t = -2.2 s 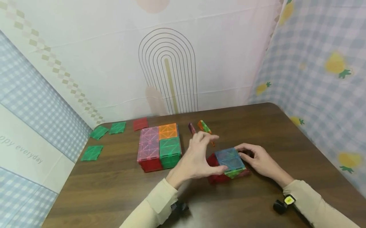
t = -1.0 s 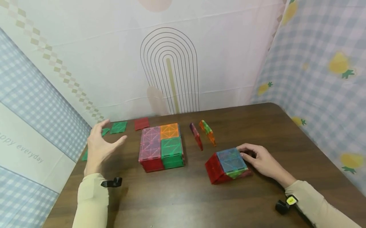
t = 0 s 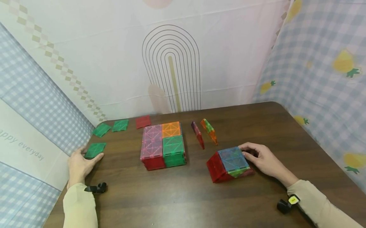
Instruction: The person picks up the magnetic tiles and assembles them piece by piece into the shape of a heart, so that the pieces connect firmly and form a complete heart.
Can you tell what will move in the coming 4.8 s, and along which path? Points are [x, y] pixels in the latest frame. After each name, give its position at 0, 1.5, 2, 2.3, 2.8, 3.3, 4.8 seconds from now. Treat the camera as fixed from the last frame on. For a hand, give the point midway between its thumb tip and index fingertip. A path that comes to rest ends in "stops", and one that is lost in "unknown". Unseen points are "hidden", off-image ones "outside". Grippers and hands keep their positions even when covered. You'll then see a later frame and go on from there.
red, purple and green magnetic tile assembly: [228, 167] [234, 173] [234, 173] [234, 173] [229, 166] [225, 166] [219, 168]
blue square magnetic tile: [233, 159] [233, 159] [233, 159] [233, 159] [233, 159] [229, 160] [225, 180]
green square magnetic tile: [95, 150] [239, 148] [248, 154] [246, 155] [247, 158] [243, 159] [239, 166]
left hand: [95, 150] [236, 143] [248, 150] [245, 152] [221, 165] [217, 167] [211, 170]
right hand: [241, 151] [249, 141] [249, 145] [245, 153] [244, 159] [240, 159] [236, 167]

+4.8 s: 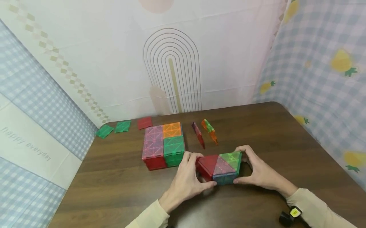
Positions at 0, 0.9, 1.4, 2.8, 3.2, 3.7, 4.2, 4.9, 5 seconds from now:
red, purple and green magnetic tile assembly: [220, 167] [172, 175] [165, 170] stops
blue square magnetic tile: [225, 179] [174, 187] [166, 181] stops
green square magnetic tile: [238, 165] [189, 172] [182, 168] stops
orange and green trapezoid tile piece: [210, 131] [210, 131] [210, 131] [208, 129] [210, 129] [219, 129] [232, 131] [235, 151] [234, 157]
red square magnetic tile: [145, 123] [145, 123] [145, 123] [145, 123] [145, 123] [145, 123] [138, 132] [136, 145] [135, 145]
left hand: [211, 169] [160, 178] [153, 172] [137, 133] [141, 128] [143, 130] [139, 137] [139, 142] [138, 143]
right hand: [235, 166] [190, 175] [183, 170] [214, 134] [216, 132] [229, 131] [244, 134] [246, 148] [243, 154]

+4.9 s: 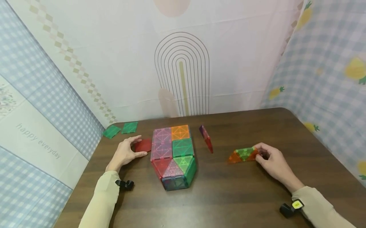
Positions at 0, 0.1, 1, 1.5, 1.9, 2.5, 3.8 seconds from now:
orange and green trapezoid tile piece: [244, 155] [244, 162] [241, 176] [244, 179] [244, 179] [245, 180] [242, 176]
red square magnetic tile: [144, 146] [142, 146] [184, 137] [224, 168] [225, 172] [225, 175] [223, 172]
left hand: [146, 144] [145, 144] [189, 140] [227, 168] [227, 172] [227, 176] [222, 172]
right hand: [255, 153] [253, 159] [250, 173] [251, 176] [251, 177] [257, 173] [209, 139]

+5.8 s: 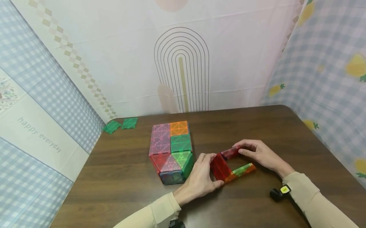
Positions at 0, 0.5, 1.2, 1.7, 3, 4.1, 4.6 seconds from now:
green square magnetic tile: [130, 123] [130, 123] [130, 123] [131, 124] [153, 114] [235, 158] [235, 159]
left hand: [221, 168] [171, 116] [137, 125] [139, 131] [152, 116] [234, 158] [201, 121]
right hand: [238, 149] [242, 147] [247, 148] [246, 148] [247, 153] stops

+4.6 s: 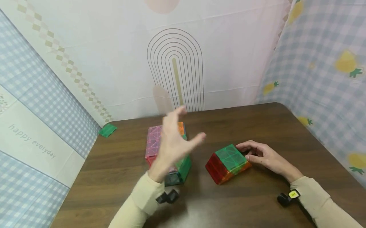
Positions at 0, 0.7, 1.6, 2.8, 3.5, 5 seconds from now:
green square magnetic tile: [108, 130] [108, 130] [111, 132] [122, 140] [124, 128] [241, 149]
left hand: [196, 121] [119, 120] [119, 137] [119, 140] [121, 126] [244, 147]

